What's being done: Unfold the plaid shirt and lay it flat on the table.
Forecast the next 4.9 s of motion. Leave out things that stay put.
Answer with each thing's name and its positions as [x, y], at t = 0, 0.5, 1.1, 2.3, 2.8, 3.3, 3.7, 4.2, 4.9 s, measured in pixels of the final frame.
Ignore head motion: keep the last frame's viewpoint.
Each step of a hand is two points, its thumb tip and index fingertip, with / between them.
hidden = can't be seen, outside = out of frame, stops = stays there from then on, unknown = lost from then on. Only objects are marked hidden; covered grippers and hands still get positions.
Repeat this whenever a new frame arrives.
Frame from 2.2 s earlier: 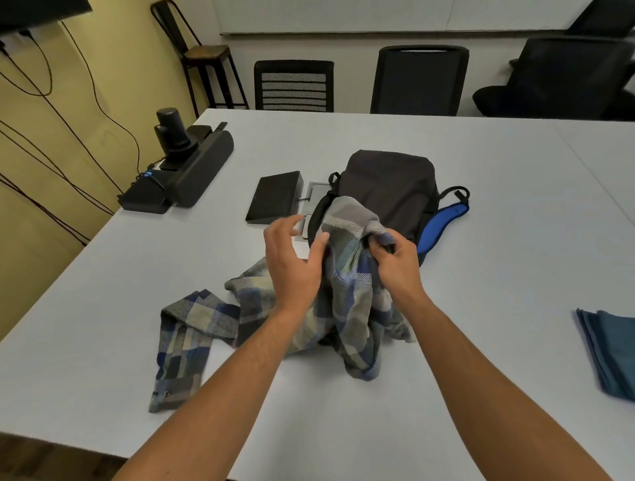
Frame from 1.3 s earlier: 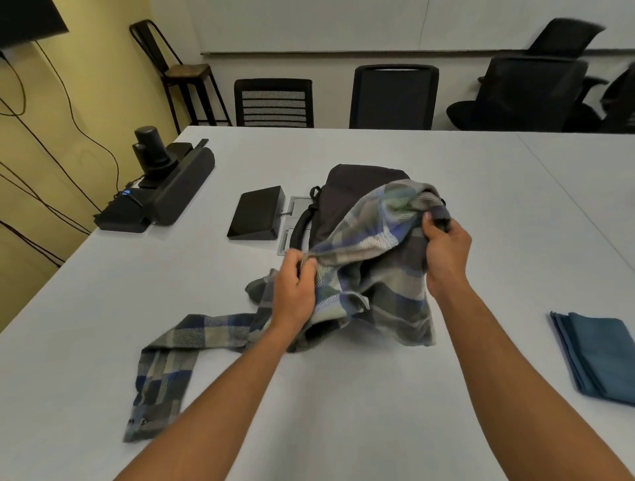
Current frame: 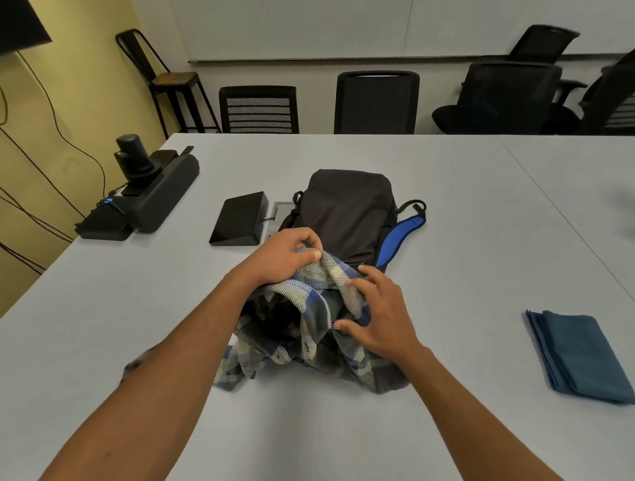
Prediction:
plaid flannel shirt: [308, 322] [313, 325] [316, 341] [323, 303] [320, 303] [297, 323] [275, 320] [261, 350] [288, 341]
left hand: [319, 253]/[320, 254] [313, 259]/[315, 261] [340, 274]/[341, 272] [317, 233]/[315, 227] [291, 233]/[287, 242] [262, 265]/[266, 268] [227, 265]/[229, 280] [182, 322]/[188, 339] [284, 364]/[299, 328]
right hand: [337, 320]/[351, 285] [374, 288]/[374, 289] [347, 267]/[347, 271] [450, 226]/[437, 204] [414, 196]/[409, 192] [329, 228]/[325, 225] [281, 225]/[275, 211] [334, 346]/[334, 325] [340, 338]/[338, 337]

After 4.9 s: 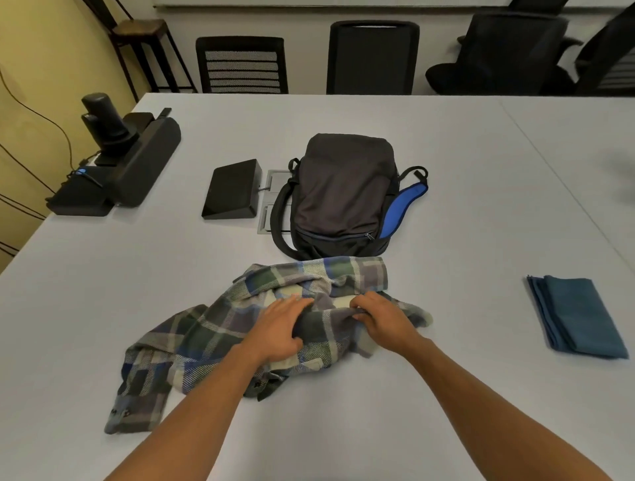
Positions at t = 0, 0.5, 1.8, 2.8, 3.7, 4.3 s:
plaid flannel shirt: [303, 317] [277, 333] [369, 243] [364, 282] [386, 290] [384, 357]
left hand: [301, 341]/[313, 304] [281, 322]/[270, 309] [274, 136]/[261, 136] [245, 229]/[250, 227] [245, 278]/[249, 249] [298, 417]/[315, 404]
right hand: [357, 312]/[354, 311] [369, 306]/[370, 306] [597, 149]/[584, 140] [548, 210]/[533, 204] outside/[608, 225] [540, 402]/[533, 396]

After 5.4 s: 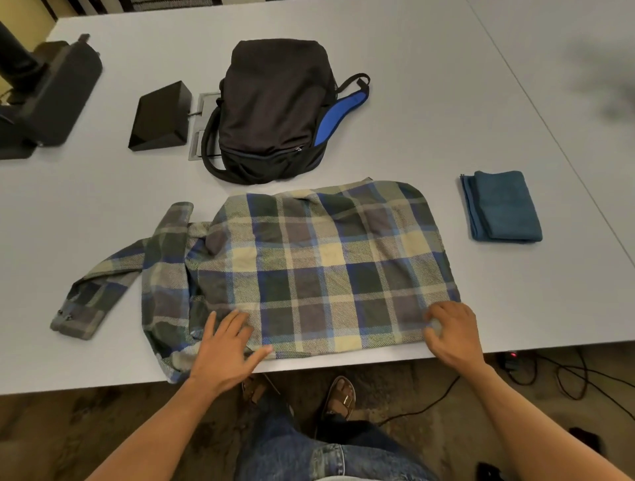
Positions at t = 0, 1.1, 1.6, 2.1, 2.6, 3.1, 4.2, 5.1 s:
plaid flannel shirt: [293, 273] [298, 265] [301, 258] [301, 258] [301, 258] [294, 264] [297, 287] [300, 282]
left hand: [268, 344]/[251, 336] [315, 330]/[310, 299] [318, 304]/[311, 280] [319, 304]/[312, 280] [270, 207]/[265, 200] [257, 204]/[243, 193] [245, 257]/[243, 246] [226, 245]/[231, 239]
right hand: [423, 323]/[424, 319] [435, 302]/[467, 295] [397, 303]/[411, 278] [401, 288]/[421, 269] [383, 204]/[390, 197] [364, 195]/[366, 184] [387, 252]/[392, 238] [398, 232]/[392, 222]

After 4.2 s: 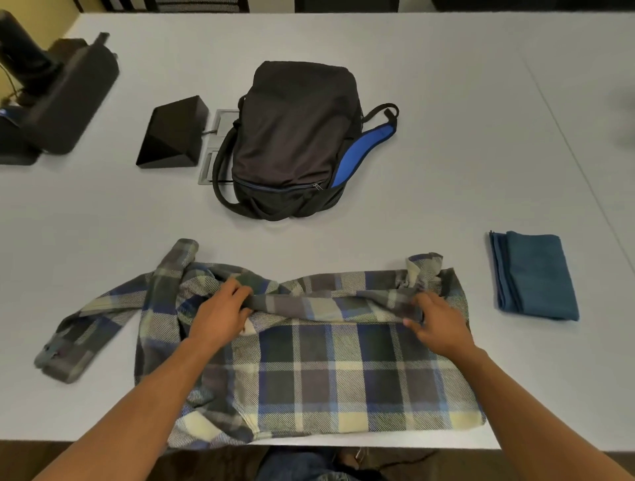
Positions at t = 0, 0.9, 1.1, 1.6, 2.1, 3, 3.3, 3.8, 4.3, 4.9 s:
plaid flannel shirt: [303, 352] [307, 349] [309, 350] [315, 358] [321, 384] [340, 425] [329, 372] [321, 283] [311, 284] [310, 295]
left hand: [248, 310]/[247, 297] [229, 297]/[234, 288] [213, 292]/[222, 277] [158, 218]/[155, 213] [123, 220]/[118, 206] [32, 212]/[23, 173] [81, 204]/[78, 171] [150, 149]/[151, 130] [213, 198]/[207, 168] [299, 348]/[298, 319]
right hand: [405, 320]/[411, 303] [419, 299]/[413, 285] [427, 282]/[426, 266] [513, 215]/[498, 184] [596, 188]/[576, 157] outside [613, 193]/[597, 179] [518, 150]/[510, 152] [441, 198]/[440, 190] [454, 328]/[466, 317]

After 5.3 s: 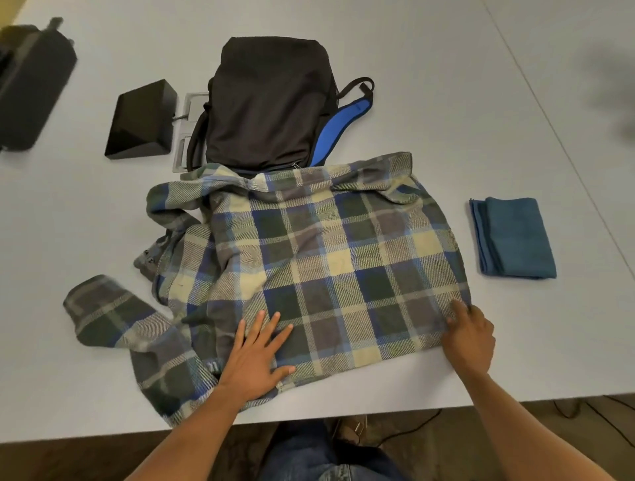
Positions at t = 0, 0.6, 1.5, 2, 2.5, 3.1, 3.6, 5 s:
plaid flannel shirt: [298, 278] [294, 283] [306, 301] [306, 302] [308, 302] [310, 274] [316, 277] [325, 278]
left hand: [292, 364]/[285, 327] [274, 414]/[277, 396] [287, 417]/[277, 418] [284, 400]/[272, 404] [282, 405]/[273, 406] [352, 314]/[353, 307] [426, 274]/[444, 253] [454, 277]/[436, 274]
right hand: [447, 324]/[455, 310] [462, 350]/[461, 335] [468, 372]/[477, 365] [480, 378]/[490, 386] [479, 383]/[482, 376] [472, 362]/[483, 344] [472, 356]/[481, 342] [481, 360]/[471, 367]

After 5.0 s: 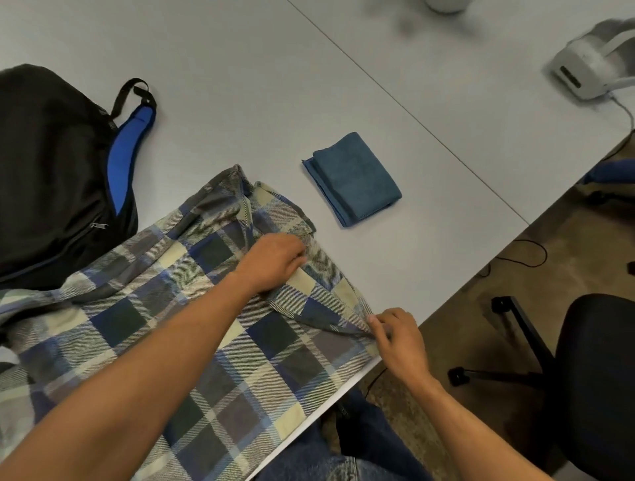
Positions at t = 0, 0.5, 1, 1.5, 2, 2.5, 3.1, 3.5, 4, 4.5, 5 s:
plaid flannel shirt: [179, 342] [177, 342] [183, 344] [186, 346] [187, 339] [185, 342] [189, 342] [185, 347] [200, 339] stops
left hand: [308, 256]/[297, 259] [313, 259]/[319, 254] [310, 247]/[312, 237] [306, 229]/[309, 222] [309, 224]/[303, 210] [299, 223]/[307, 215] [239, 190]/[248, 170] [221, 177]/[217, 173] [216, 163]/[214, 156] [266, 191]/[255, 173] [276, 245]/[258, 227]
right hand: [370, 316]/[369, 323] [376, 326]/[377, 321] [380, 329]/[376, 327] [381, 327]/[380, 324] [383, 331]/[383, 320] [380, 331]/[380, 314] [355, 337]/[363, 308] [363, 318]/[363, 320] [369, 312]/[375, 296] [371, 322]/[372, 295] [329, 325]/[330, 295]

